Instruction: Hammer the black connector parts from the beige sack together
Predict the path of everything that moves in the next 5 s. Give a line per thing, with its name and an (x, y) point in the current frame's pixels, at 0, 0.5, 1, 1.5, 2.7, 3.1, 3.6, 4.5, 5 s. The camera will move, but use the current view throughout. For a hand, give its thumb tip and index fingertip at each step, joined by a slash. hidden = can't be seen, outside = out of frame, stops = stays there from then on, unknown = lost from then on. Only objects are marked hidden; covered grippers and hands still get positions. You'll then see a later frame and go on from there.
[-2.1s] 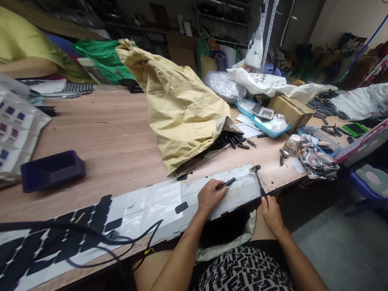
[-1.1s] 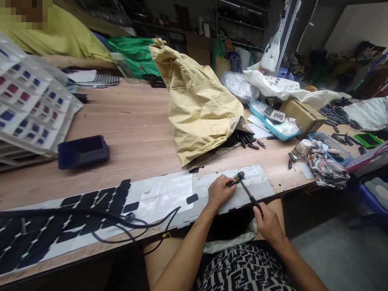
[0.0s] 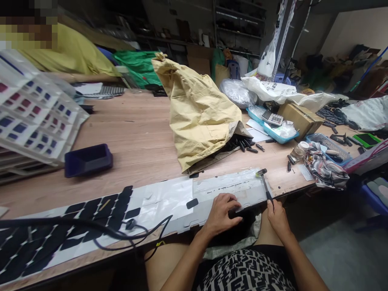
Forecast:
small hammer with black handle: (266, 187) (266, 187) (267, 187) (267, 187) (253, 188) (265, 185) stops
black connector part: hidden hidden (227, 170) (236, 183) (236, 183) (236, 182) hidden hidden hidden
left hand: (239, 216)/(241, 208) (217, 155)/(212, 159) (227, 174)/(225, 172) (233, 186)/(233, 183) (233, 185)/(233, 183) (233, 185)/(233, 183) (239, 218)/(239, 211) (243, 150)/(241, 152) (233, 188)/(233, 187)
right hand: (269, 201)/(268, 206) (269, 201)/(268, 207) (269, 201)/(268, 207) (270, 201)/(268, 207) (259, 202)/(259, 206) (269, 198)/(267, 203) (268, 197)/(266, 203) (269, 200)/(266, 201) (269, 199)/(267, 199)

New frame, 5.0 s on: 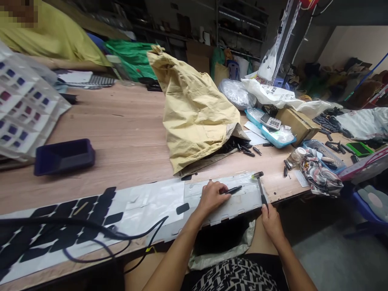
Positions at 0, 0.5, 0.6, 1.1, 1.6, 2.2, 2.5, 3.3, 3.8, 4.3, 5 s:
small hammer with black handle: (262, 190) (258, 193) (252, 196) (245, 200) (258, 191) (261, 192) (261, 192) (261, 191) (258, 193) (255, 195) (245, 199)
left hand: (228, 193)/(228, 192) (231, 192)/(230, 190) (231, 192)/(230, 189) (231, 191)/(231, 188) (231, 192)/(230, 189) (234, 230)/(235, 221) (203, 168)/(200, 167) (194, 163)/(187, 163) (223, 195)/(225, 190) (228, 192)/(227, 189) (228, 193)/(228, 189)
right hand: (264, 205)/(262, 205) (261, 209)/(260, 216) (257, 213)/(256, 220) (251, 217)/(251, 224) (260, 207)/(259, 215) (263, 204)/(261, 213) stops

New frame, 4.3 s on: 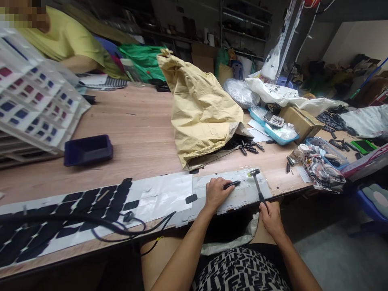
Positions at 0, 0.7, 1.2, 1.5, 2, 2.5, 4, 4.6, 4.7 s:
small hammer with black handle: (258, 188) (248, 192) (259, 186) (263, 186) (264, 185) (263, 186) (243, 195) (260, 187) (260, 186)
black connector part: (232, 184) (232, 184) (232, 184) (235, 203) hidden hidden hidden hidden hidden
black connector part: (243, 150) (243, 150) (243, 150) (243, 150) (243, 150) (243, 153) (230, 182) (234, 193) (230, 207)
left hand: (232, 186)/(232, 183) (233, 186)/(233, 183) (233, 185)/(232, 183) (236, 205)/(236, 202) (243, 163)/(241, 164) (244, 158)/(242, 158) (232, 184)/(233, 182) (233, 196)/(234, 192) (232, 210)/(233, 206)
right hand: (262, 203)/(261, 212) (254, 208)/(254, 214) (263, 200)/(262, 205) (266, 197)/(263, 206) (266, 198)/(263, 206) (266, 199)/(263, 207) (249, 209)/(250, 216) (263, 199)/(262, 207) (263, 199)/(262, 207)

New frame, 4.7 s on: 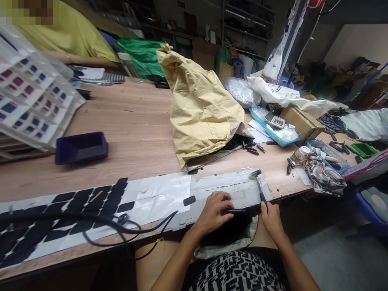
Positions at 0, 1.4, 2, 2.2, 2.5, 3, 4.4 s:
small hammer with black handle: (260, 189) (260, 189) (253, 190) (252, 190) (249, 191) hidden (261, 187)
black connector part: (253, 151) (239, 169) (233, 182) (234, 181) (233, 182) (234, 182) hidden
left hand: (231, 214)/(232, 209) (240, 172)/(239, 171) (234, 184)/(235, 181) (235, 184)/(235, 181) (235, 184)/(235, 181) (235, 184)/(235, 181) (251, 151)/(250, 152)
right hand: (263, 203)/(261, 210) (262, 203)/(259, 208) (258, 205)/(256, 212) (255, 206)/(253, 209) (253, 207)/(251, 210) unknown

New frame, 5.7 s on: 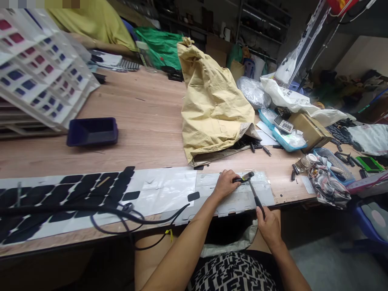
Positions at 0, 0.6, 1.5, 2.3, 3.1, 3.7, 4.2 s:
small hammer with black handle: (254, 193) (261, 191) (266, 192) (266, 192) (257, 192) (254, 193) (264, 191)
black connector part: (253, 148) (253, 148) (253, 148) (252, 156) (241, 180) (241, 179) (243, 185)
left hand: (239, 182)/(242, 180) (239, 182)/(241, 180) (254, 165)/(251, 162) (251, 162)/(249, 162) (240, 182)/(240, 180) (240, 182)/(241, 180) (241, 189)/(241, 186)
right hand: (259, 207)/(258, 213) (263, 204)/(263, 213) (268, 202)/(266, 215) (267, 202)/(265, 216) (260, 208)/(258, 213) (257, 206)/(256, 214) (265, 202)/(264, 215)

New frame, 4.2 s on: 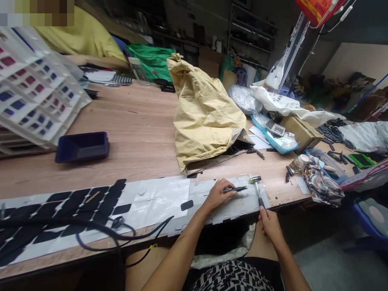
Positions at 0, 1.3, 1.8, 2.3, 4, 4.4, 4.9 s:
black connector part: hidden (253, 151) (238, 171) (233, 185) hidden hidden hidden
black connector part: hidden hidden (248, 152) (248, 152) (248, 152) (247, 151) (246, 165)
left hand: (235, 193)/(235, 191) (253, 155)/(254, 153) (239, 174)/(239, 172) (233, 187)/(232, 185) (240, 194)/(241, 188) (253, 158)/(252, 153) (244, 170)/(246, 165)

